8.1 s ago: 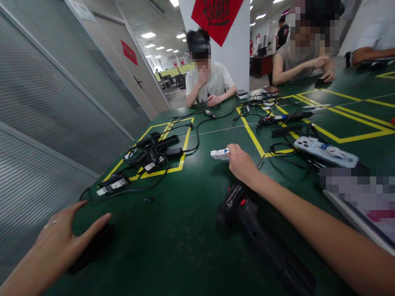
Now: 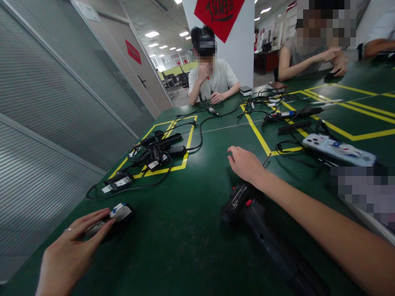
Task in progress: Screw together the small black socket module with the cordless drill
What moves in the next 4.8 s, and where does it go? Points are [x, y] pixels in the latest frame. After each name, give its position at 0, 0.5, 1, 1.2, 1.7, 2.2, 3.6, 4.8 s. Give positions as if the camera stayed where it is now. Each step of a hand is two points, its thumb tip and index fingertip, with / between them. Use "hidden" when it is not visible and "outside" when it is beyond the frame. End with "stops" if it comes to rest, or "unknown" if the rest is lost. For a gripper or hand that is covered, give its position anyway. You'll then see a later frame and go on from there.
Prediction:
black cordless drill: [255, 220] [255, 220] [255, 220] [255, 220] [255, 220] [255, 220] [255, 220] [289, 177]
small black socket housing: hidden [117, 225] [116, 225] [116, 227] [115, 227] [210, 168] [227, 154] [230, 153]
white and blue socket insert: hidden [117, 215] [117, 216] [117, 217] [118, 216] [216, 164] [227, 158] [231, 156]

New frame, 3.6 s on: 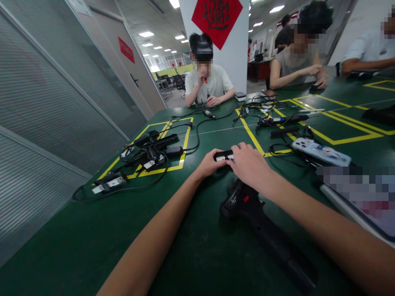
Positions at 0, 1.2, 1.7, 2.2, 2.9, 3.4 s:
black cordless drill: [254, 215] [285, 171] [285, 179] [285, 187] stops
right hand: [230, 162]/[233, 153] [272, 185]/[261, 170] unknown

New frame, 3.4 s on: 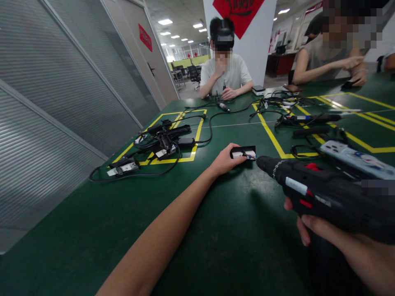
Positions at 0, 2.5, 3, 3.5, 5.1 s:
black cordless drill: [318, 198] hidden hidden [312, 193] [297, 171]

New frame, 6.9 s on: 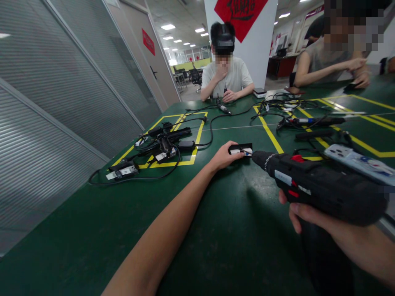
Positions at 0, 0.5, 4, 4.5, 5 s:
right hand: [292, 202]/[293, 216] [291, 199]/[302, 227] unknown

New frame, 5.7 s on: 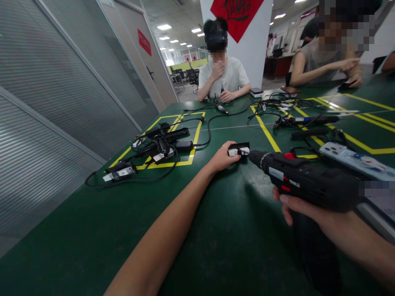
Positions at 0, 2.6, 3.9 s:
right hand: [277, 193]/[273, 173] [278, 193]/[276, 190] [282, 193]/[289, 219]

